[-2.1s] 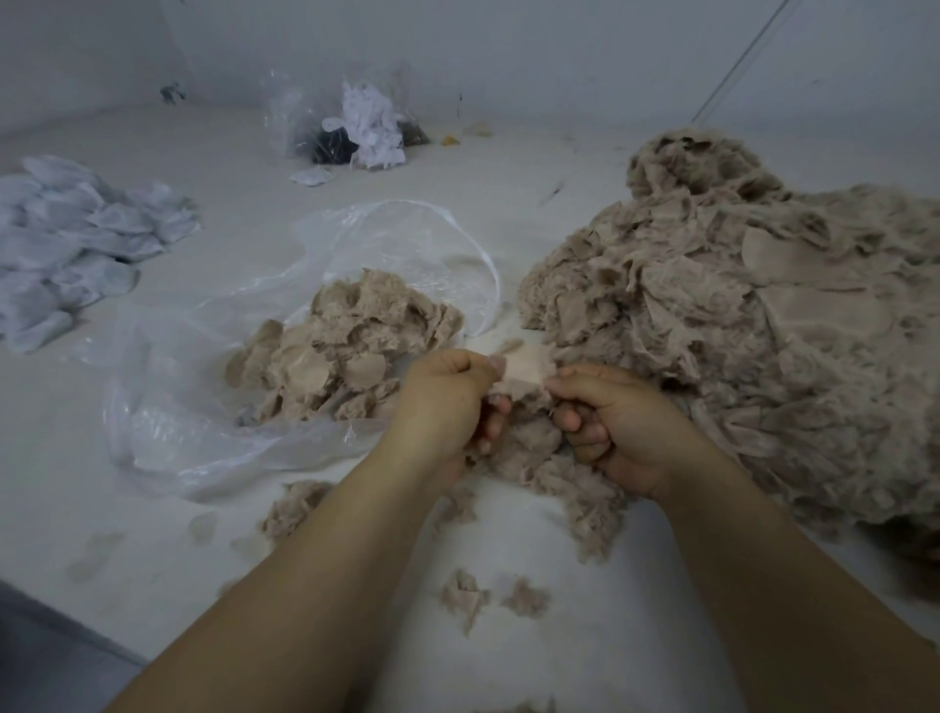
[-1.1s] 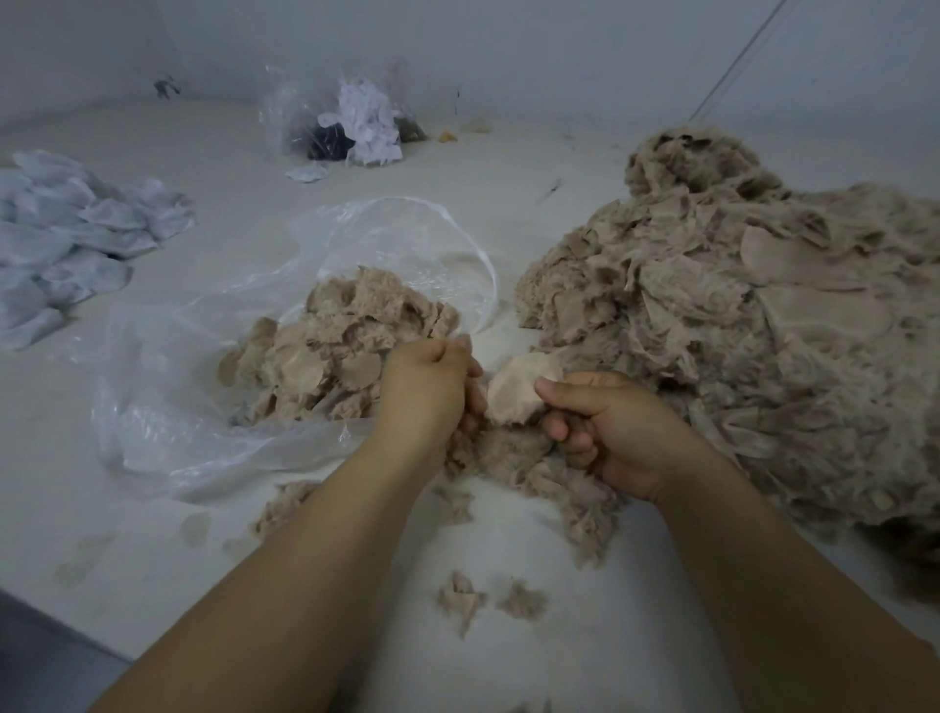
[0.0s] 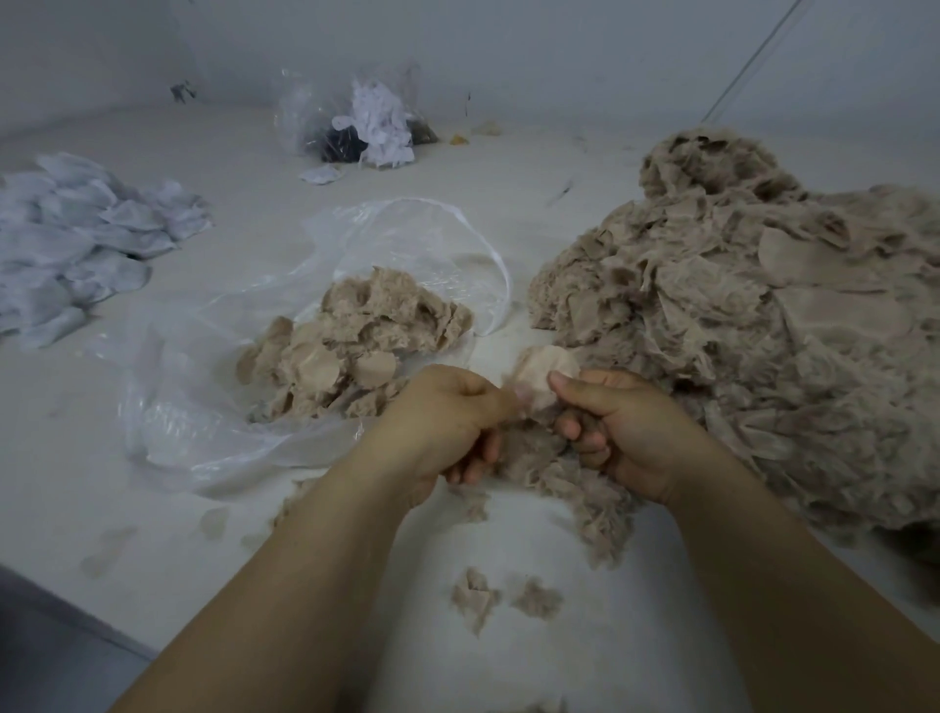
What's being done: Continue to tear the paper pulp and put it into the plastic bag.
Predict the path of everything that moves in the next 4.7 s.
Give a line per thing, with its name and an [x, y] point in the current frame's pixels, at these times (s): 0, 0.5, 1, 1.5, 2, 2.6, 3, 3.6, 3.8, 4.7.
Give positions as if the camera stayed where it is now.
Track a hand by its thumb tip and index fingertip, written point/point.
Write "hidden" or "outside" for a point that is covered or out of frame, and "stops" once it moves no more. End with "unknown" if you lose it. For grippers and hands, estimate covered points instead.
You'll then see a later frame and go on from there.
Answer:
beige paper pulp piece: [543, 376] [382, 290] hidden hidden hidden hidden hidden hidden hidden hidden
beige paper pulp piece: [529, 451] [533, 458] [545, 400] [531, 405] [529, 412] [548, 386] [555, 379] [541, 387] [550, 387] [557, 382]
left hand: [525, 389]/[501, 434] [551, 423]/[538, 401] [523, 354]/[534, 374] [488, 336]/[499, 351] [531, 370]/[537, 379] [522, 337]/[521, 363] [555, 406]/[521, 421] [516, 338]/[512, 375] [528, 340]/[516, 386] [561, 404]/[524, 438]
right hand: [550, 377]/[557, 401] [563, 369]/[534, 376] [536, 385]/[554, 410] [549, 401]/[579, 408] [547, 361]/[539, 384] [560, 371]/[575, 387] [562, 369]/[579, 385] [558, 391]/[580, 398] [560, 364]/[566, 388] [552, 387]/[582, 400]

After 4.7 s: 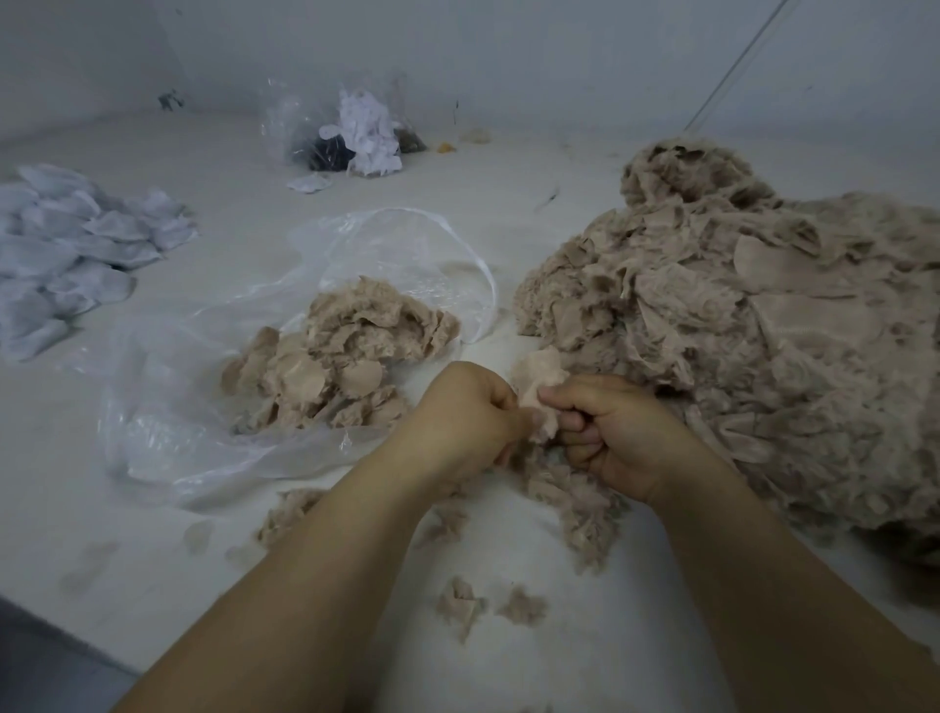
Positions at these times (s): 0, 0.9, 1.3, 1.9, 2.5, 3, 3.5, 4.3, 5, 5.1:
beige paper pulp piece: [539, 390] [524, 404] [543, 404] [539, 418] [541, 396] [543, 404] [531, 410] [538, 409] hidden hidden
left hand: [545, 411]/[508, 446] [520, 382]/[520, 373] [534, 398]/[542, 372] [533, 381]/[535, 379] [479, 358]/[480, 381] [515, 365]/[530, 360] [532, 392]/[527, 396] [528, 378]/[516, 401] [472, 355]/[466, 345] [503, 399]/[497, 382]
right hand: [536, 394]/[565, 406] [526, 379]/[521, 402] [527, 374]/[537, 401] [529, 377]/[540, 409] [535, 379]/[539, 395] [531, 389]/[524, 406] [517, 417]/[519, 420] [531, 391]/[522, 403] [538, 378]/[538, 407] [540, 376]/[538, 404]

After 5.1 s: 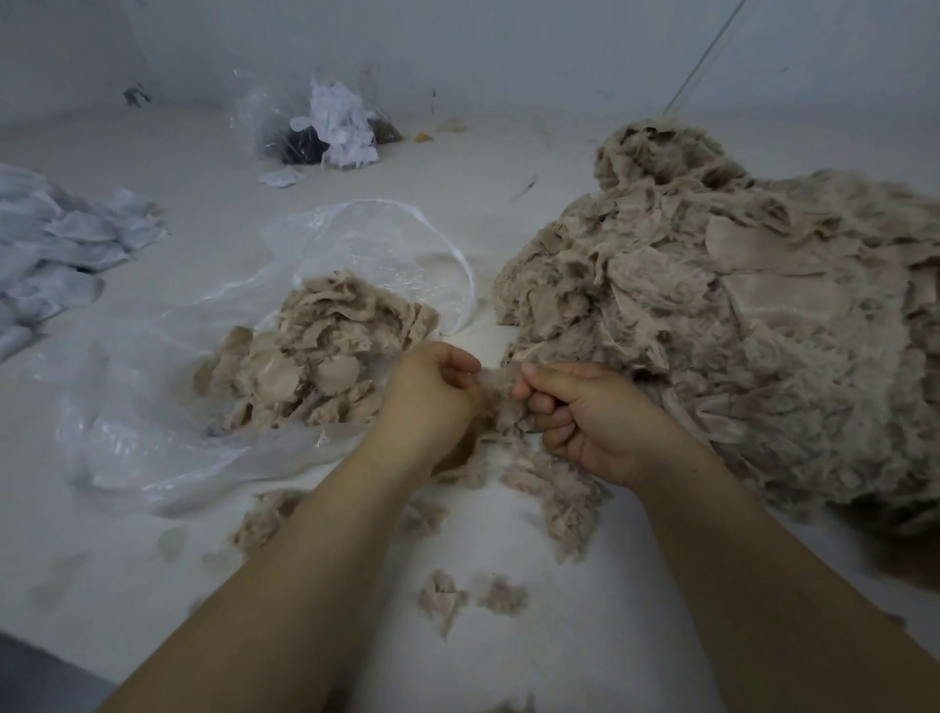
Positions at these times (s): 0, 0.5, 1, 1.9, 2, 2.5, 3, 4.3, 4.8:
beige paper pulp piece: hidden [486, 414] [500, 431] [506, 401] [507, 405] [501, 386] [520, 380] [517, 394] [516, 409]
left hand: [482, 389]/[476, 372] [478, 441]/[443, 443] [473, 430]/[474, 436] [497, 361]/[503, 371] [508, 363]/[518, 366] [523, 391]/[501, 397] [502, 442]/[497, 431] [511, 363]/[492, 405] [502, 380]/[490, 412]
right hand: [518, 365]/[516, 393] [513, 375]/[499, 398] [511, 380]/[491, 398] [518, 378]/[514, 385] [520, 349]/[512, 371] [517, 356]/[533, 386] [516, 360]/[532, 390] [521, 362]/[510, 392] [518, 356]/[508, 388]

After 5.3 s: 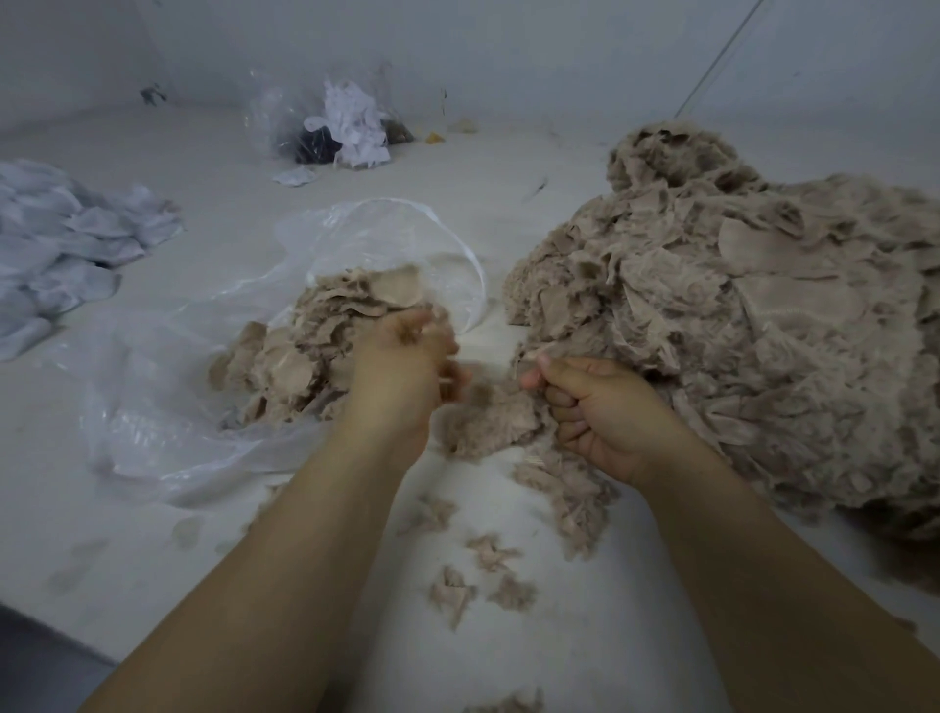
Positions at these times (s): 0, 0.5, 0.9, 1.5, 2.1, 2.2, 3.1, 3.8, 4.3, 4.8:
beige paper pulp piece: [492, 419] [522, 397] [524, 398] [509, 389] [517, 405] [512, 401] [516, 385] [518, 389] [525, 400] [511, 383]
left hand: [447, 329]/[446, 325] [489, 395]/[503, 378] [497, 381]/[508, 372] [488, 359]/[477, 350] [528, 368]/[526, 363] [515, 354]/[518, 352] [481, 493]/[482, 508] [512, 470]/[493, 475] [533, 401]/[512, 423] [504, 367]/[510, 393]
right hand: [535, 354]/[523, 383] [523, 370]/[507, 377] [525, 375]/[520, 384] [535, 371]/[554, 383] [533, 351]/[527, 373] [528, 360]/[519, 379] [537, 374]/[569, 383] [534, 369]/[551, 385] [526, 366]/[554, 389] [521, 360]/[510, 389]

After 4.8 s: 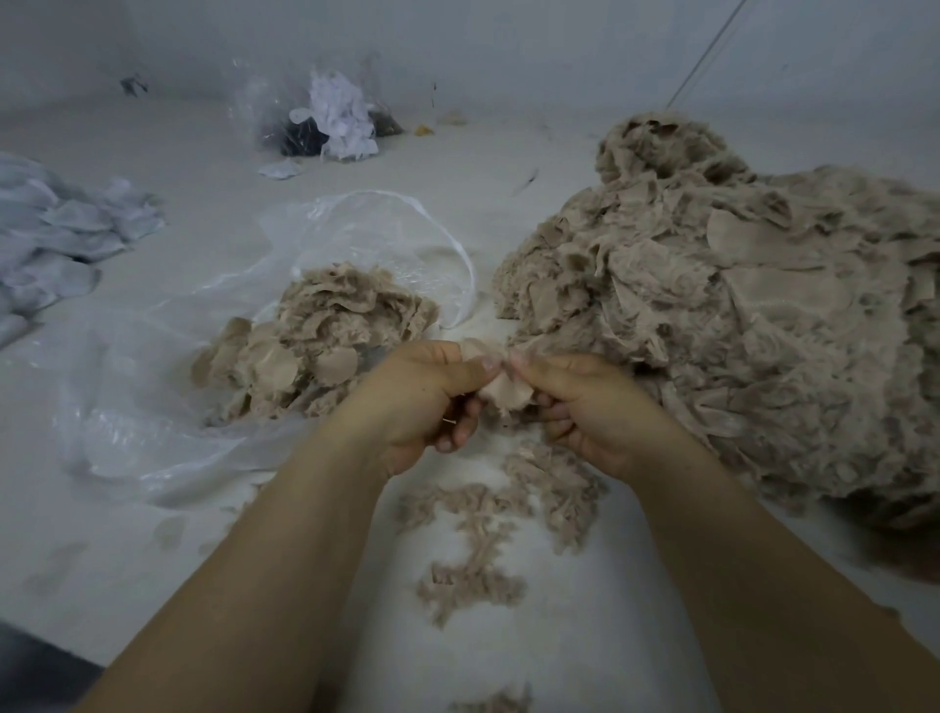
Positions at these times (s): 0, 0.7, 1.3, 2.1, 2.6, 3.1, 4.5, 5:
beige paper pulp piece: [499, 378] [354, 281] hidden hidden hidden hidden hidden hidden
beige paper pulp piece: hidden [494, 391] [512, 379] [490, 385] [480, 390] [495, 403] [502, 387] [339, 243]
left hand: [492, 361]/[499, 387] [461, 341]/[436, 313] [470, 389]/[491, 375] [488, 354]/[486, 345] [456, 337]/[468, 340] [487, 357]/[488, 362] [536, 400]/[490, 428] [451, 322]/[431, 303]
right hand: [509, 354]/[498, 384] [517, 367]/[508, 384] [521, 346]/[526, 378] [504, 355]/[513, 384] [503, 368]/[509, 390] [501, 385]/[502, 399] [501, 378]/[524, 399] [522, 358]/[509, 381]

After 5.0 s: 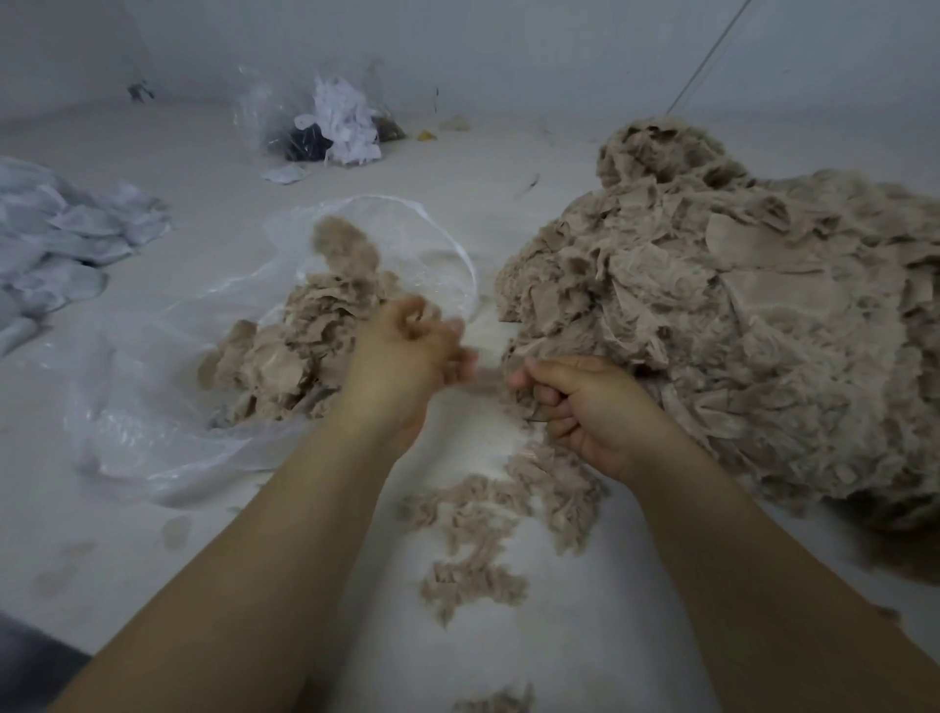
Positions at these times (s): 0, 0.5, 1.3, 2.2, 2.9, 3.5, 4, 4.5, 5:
ragged beige paper pulp piece: [561, 491] [557, 451] [507, 398] [515, 375] [522, 370] [521, 386] [516, 393] [348, 258] [348, 258]
left hand: [454, 325]/[434, 306] [519, 442]/[515, 434] [483, 384]/[491, 377] [489, 357]/[497, 385] [524, 505]/[517, 515] [538, 376]/[500, 401] [497, 380]/[491, 401] [517, 378]/[499, 374] [481, 386]/[478, 390]
right hand: [524, 361]/[511, 383] [528, 351]/[517, 378] [514, 373]/[524, 388] [519, 371]/[540, 390] [531, 375]/[558, 386] [512, 380]/[540, 396] [519, 366]/[532, 384] [534, 370]/[532, 380] [540, 362]/[517, 352]

